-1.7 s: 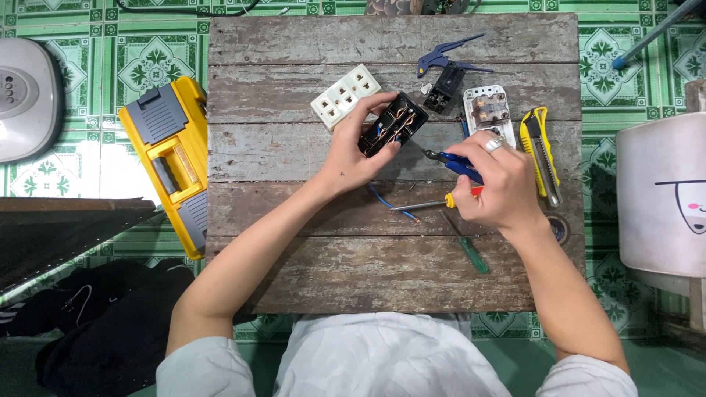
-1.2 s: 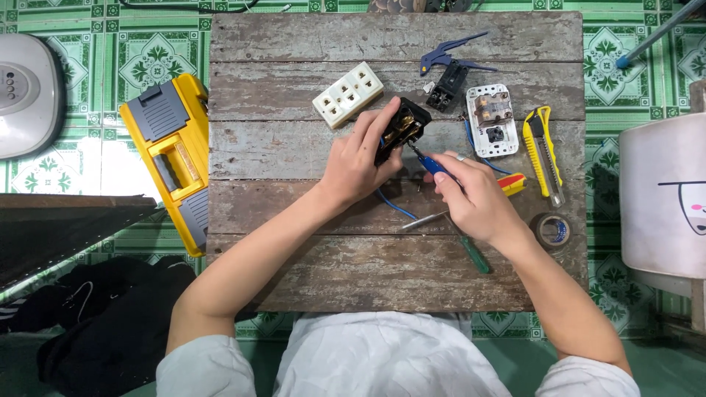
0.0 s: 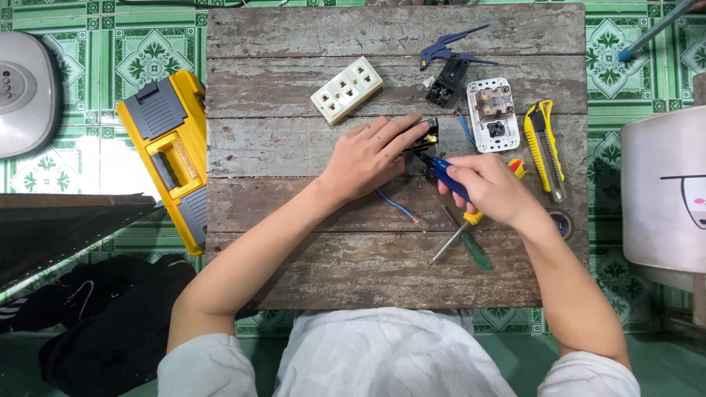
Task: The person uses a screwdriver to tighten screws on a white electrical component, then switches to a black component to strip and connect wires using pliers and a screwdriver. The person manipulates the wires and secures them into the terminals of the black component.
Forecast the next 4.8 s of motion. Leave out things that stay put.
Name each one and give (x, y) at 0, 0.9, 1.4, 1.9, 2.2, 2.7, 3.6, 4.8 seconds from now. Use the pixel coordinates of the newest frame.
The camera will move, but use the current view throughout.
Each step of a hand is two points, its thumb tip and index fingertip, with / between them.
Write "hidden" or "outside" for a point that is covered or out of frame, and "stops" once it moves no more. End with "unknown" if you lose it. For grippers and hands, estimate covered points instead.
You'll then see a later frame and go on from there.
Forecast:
black socket component: (415, 136) (403, 128) (407, 129) (409, 129) (409, 128) (410, 128) (405, 127) (408, 134)
blue-handled cutting pliers: (443, 173) (437, 162) (435, 163) (437, 163) (438, 163) (438, 164) (442, 172) (424, 181)
left hand: (397, 146)/(426, 119) (400, 139)/(410, 107) (400, 138)/(412, 113) (398, 137)/(412, 113) (398, 137)/(411, 114) (399, 139)/(414, 116) (403, 140)/(410, 109) (403, 144)/(402, 118)
right hand: (454, 170)/(445, 195) (446, 172)/(433, 166) (444, 170)/(431, 174) (444, 172)/(433, 168) (444, 172)/(433, 166) (437, 171)/(432, 161) (450, 165)/(437, 191) (424, 192)/(422, 161)

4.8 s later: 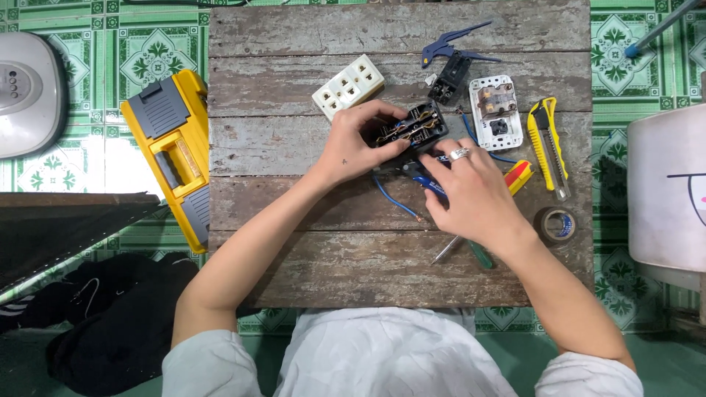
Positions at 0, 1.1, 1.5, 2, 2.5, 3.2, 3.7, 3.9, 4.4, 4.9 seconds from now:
black socket component: (410, 132) (411, 137) (410, 141) (409, 141) (408, 147) (419, 139) (426, 142) (422, 141) stops
left hand: (406, 143)/(404, 116) (412, 150)/(408, 133) (411, 153)/(410, 137) (411, 151)/(410, 137) (418, 165)/(414, 153) (421, 155)/(415, 155) (418, 152)/(414, 150) stops
right hand: (426, 191)/(424, 160) (428, 150)/(428, 152) (421, 154)/(424, 151) (423, 150)/(422, 147) (420, 154)/(427, 150) (427, 152)/(429, 148) (422, 159)/(429, 152) (424, 154)/(427, 154) (429, 146)/(427, 149) (431, 151)/(432, 152)

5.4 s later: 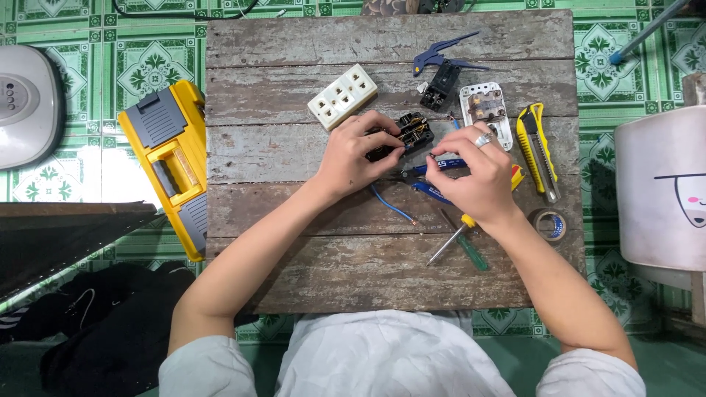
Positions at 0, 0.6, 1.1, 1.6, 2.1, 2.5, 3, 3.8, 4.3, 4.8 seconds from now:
black socket component: (405, 136) (400, 139) (395, 137) (395, 135) (400, 129) (398, 131) (389, 132) (420, 155) (411, 184) (415, 175)
left hand: (400, 148)/(398, 146) (401, 154)/(398, 136) (396, 155)/(397, 119) (394, 144)/(396, 116) (393, 139)/(401, 132) (395, 137)/(397, 134) (386, 134)/(386, 122) (408, 170)/(404, 143) (396, 183)/(414, 171) (402, 196)/(422, 179)
right hand: (432, 151)/(437, 156) (433, 145)/(437, 149) (439, 149)/(435, 148) (425, 197)/(433, 163) (423, 193)/(432, 161) (425, 194)/(431, 162) (424, 194)/(429, 162) (428, 160)/(428, 143) (421, 176)/(413, 175) (424, 173)/(431, 174)

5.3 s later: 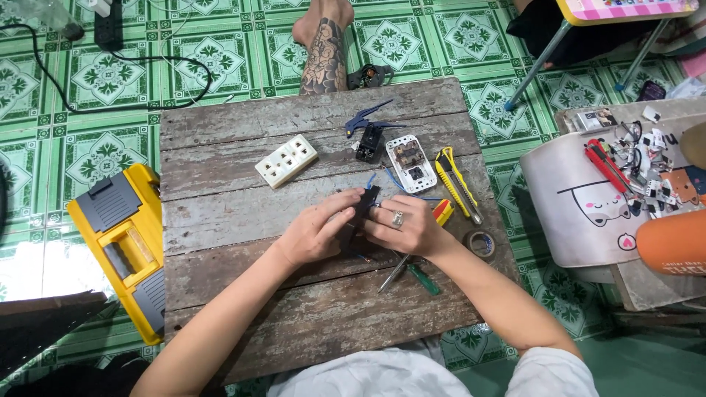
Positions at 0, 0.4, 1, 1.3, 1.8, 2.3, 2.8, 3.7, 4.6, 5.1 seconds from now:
black socket component: (359, 215) (368, 202) (369, 197) (372, 198) (373, 198) (366, 195) (365, 195) (356, 187) (373, 201) (368, 211)
looped blue wire: (372, 182) (383, 173) (394, 176) (397, 176) (399, 177) (395, 170) (398, 172) (389, 162) (401, 176) (408, 184)
left hand: (344, 230)/(358, 204) (355, 219)/(362, 206) (354, 210)/(357, 186) (352, 208)/(360, 186) (356, 211)/(361, 193) (353, 209)/(353, 191) (356, 208)/(348, 186) (347, 203)/(330, 180) (365, 222)/(353, 209) (347, 224)/(343, 221)
right hand: (359, 232)/(361, 223) (360, 215)/(371, 217) (365, 210)/(375, 213) (366, 209)/(376, 212) (367, 211)/(376, 213) (370, 202)/(374, 205) (371, 204)/(373, 205) (385, 190)/(386, 191) (373, 206)/(382, 205) (375, 217)/(374, 221)

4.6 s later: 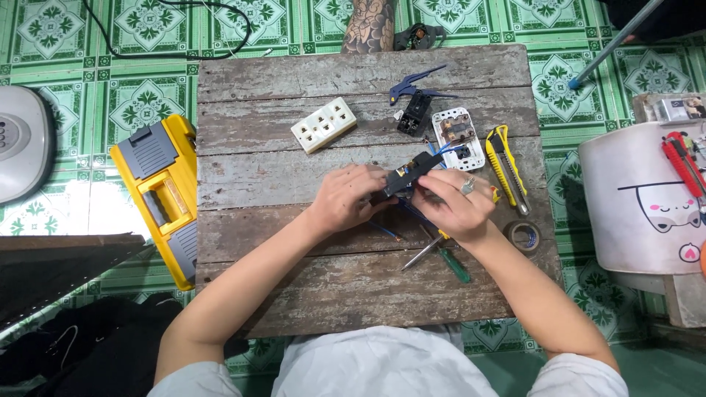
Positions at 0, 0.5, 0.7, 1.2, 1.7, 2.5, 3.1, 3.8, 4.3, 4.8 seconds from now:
black socket component: (410, 174) (403, 185) (402, 183) (397, 181) (395, 178) (392, 163) (366, 151) (382, 166) (381, 162) (379, 158)
looped blue wire: (445, 150) (451, 159) (451, 153) (443, 153) (441, 150) (430, 147) (393, 166) (397, 182) (389, 171) (387, 166)
left hand: (398, 195)/(389, 180) (379, 195)/(375, 192) (373, 183)/(373, 175) (382, 190)/(392, 177) (390, 186)/(392, 180) (374, 171)/(380, 166) (357, 150)/(349, 125) (372, 163)/(372, 145) (380, 167)/(382, 147) (372, 157)/(377, 137)
right hand: (410, 179)/(419, 180) (411, 191)/(409, 196) (410, 195)/(414, 192) (403, 193)/(405, 192) (396, 188)/(398, 188) (396, 186)/(398, 188) (437, 156)/(442, 145) (429, 155)/(428, 152) (419, 160)/(426, 156) (426, 152)/(429, 143)

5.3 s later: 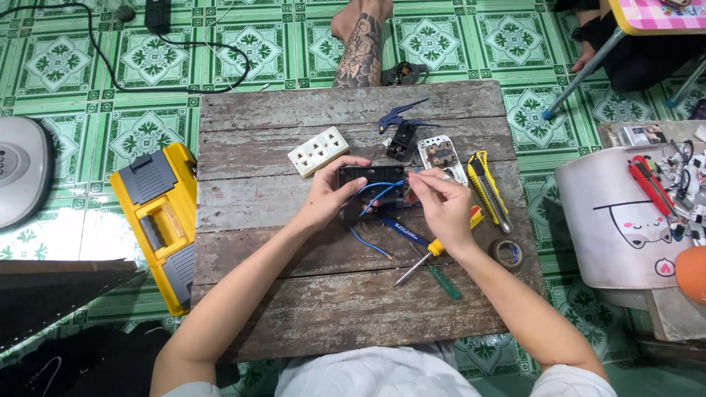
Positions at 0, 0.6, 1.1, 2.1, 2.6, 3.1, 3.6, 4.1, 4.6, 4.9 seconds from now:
black socket component: (372, 181) (371, 182) (374, 185) (376, 169) (379, 167) (384, 169) (384, 172) (382, 173) (383, 167) (382, 164)
looped blue wire: (378, 192) (379, 193) (371, 201) (364, 251) (370, 251) (426, 194) (427, 167) (412, 163) (442, 166) (441, 171)
left hand: (365, 181)/(368, 161) (364, 180)/(368, 161) (362, 178)/(370, 163) (355, 192)/(369, 147) (369, 188)/(366, 138) (367, 180)/(372, 145) (368, 182)/(375, 149) (367, 180)/(373, 149) (363, 178)/(368, 145) (362, 177)/(366, 144)
right hand: (409, 181)/(406, 177) (411, 184)/(406, 177) (389, 204)/(384, 184) (375, 234)/(375, 226) (379, 234)/(374, 227) (417, 197)/(403, 201) (417, 187)/(407, 194) (421, 181)/(422, 191) (414, 182)/(420, 187) (414, 183)/(424, 190)

